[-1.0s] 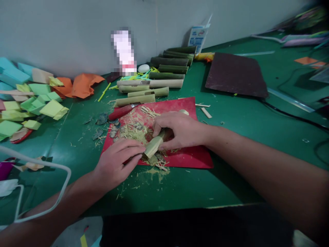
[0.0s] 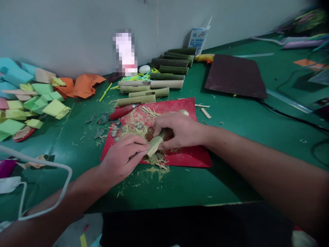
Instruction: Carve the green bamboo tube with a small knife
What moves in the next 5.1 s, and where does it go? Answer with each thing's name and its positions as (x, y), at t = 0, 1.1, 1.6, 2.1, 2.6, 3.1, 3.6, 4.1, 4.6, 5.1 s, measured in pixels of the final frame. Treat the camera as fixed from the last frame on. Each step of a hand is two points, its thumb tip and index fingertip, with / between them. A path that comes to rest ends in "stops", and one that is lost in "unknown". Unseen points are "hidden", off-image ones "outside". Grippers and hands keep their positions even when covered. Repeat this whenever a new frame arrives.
small dark carving knife: (134, 155) (132, 153) (133, 152) (126, 158) (126, 158) (131, 153) (132, 154) stops

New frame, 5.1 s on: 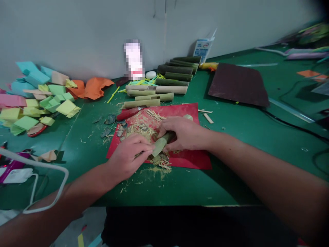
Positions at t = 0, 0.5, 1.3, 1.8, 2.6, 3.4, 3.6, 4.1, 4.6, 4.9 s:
small dark carving knife: (138, 154) (139, 154) hidden hidden hidden (140, 152) (141, 147) (139, 141) (139, 139) (135, 142)
left hand: (152, 150)/(157, 149) (152, 148)/(157, 147) (145, 147)/(152, 143) (146, 149)/(153, 144) (155, 149)/(164, 147) (150, 149)/(154, 147) (152, 146)/(153, 146) (152, 143)/(151, 136) (151, 142)/(151, 138) (147, 145)/(148, 137)
right hand: (165, 149)/(161, 139) (166, 149)/(159, 138) (169, 139)/(167, 131) (167, 144)/(163, 137) (163, 146)/(161, 139) stops

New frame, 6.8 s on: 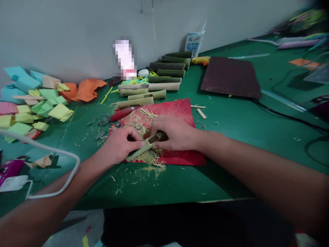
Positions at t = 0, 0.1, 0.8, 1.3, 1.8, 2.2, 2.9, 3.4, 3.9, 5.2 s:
small dark carving knife: (132, 139) (134, 137) (132, 138) (132, 141) (134, 146) (132, 148) (134, 146) (134, 144) (130, 144) (130, 144)
left hand: (146, 143)/(139, 144) (148, 142)/(141, 143) (146, 141)/(140, 141) (143, 141)/(139, 133) (145, 147)/(142, 141) (144, 146)/(146, 145) (143, 146)/(145, 140) (144, 145)/(144, 135) (143, 143)/(143, 141) (143, 143)/(143, 142)

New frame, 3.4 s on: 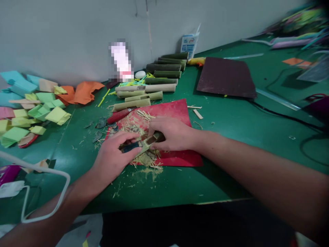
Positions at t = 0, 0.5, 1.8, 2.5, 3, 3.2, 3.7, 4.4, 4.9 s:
left hand: (141, 147)/(141, 137) (140, 146)/(140, 143) (140, 145)/(140, 145) (141, 144)/(142, 147) (143, 144)/(143, 145) (139, 147)/(141, 148) (140, 145)/(138, 145) (143, 145)/(141, 148) (143, 145)/(142, 147)

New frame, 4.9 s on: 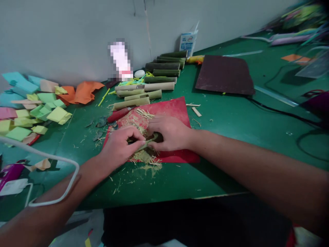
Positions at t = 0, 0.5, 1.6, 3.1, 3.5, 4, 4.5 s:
green bamboo tube with carved slot: (148, 142) (149, 141) (147, 136) (151, 138) (150, 138) (152, 137) (148, 139)
small dark carving knife: (132, 140) (131, 145) (124, 141) (137, 139) (133, 142) (137, 137) (131, 142)
right hand: (151, 144)/(154, 139) (151, 144)/(153, 139) (154, 139)/(152, 133) stops

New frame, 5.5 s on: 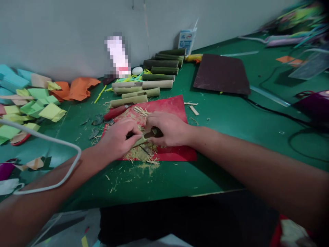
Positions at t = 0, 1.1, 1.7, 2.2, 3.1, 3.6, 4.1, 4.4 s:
green bamboo tube with carved slot: (146, 137) (144, 137) (144, 137) (145, 137) (145, 138) (141, 136) (141, 124) (144, 124)
small dark carving knife: (131, 134) (120, 140) (124, 139) (130, 136) (130, 136) hidden hidden hidden
left hand: (139, 135)/(138, 138) (132, 139)/(132, 138) (136, 138)/(136, 139) (142, 135)/(143, 137) (142, 136)/(142, 138) (128, 133)/(127, 131) (125, 120)/(125, 118) (128, 121)/(130, 118)
right hand: (151, 139)/(151, 132) (154, 137)/(150, 132) (154, 137)/(152, 133) (154, 137)/(153, 132) (154, 137)/(152, 131) (153, 135)/(150, 131) (150, 127)/(151, 122) (153, 130)/(154, 125)

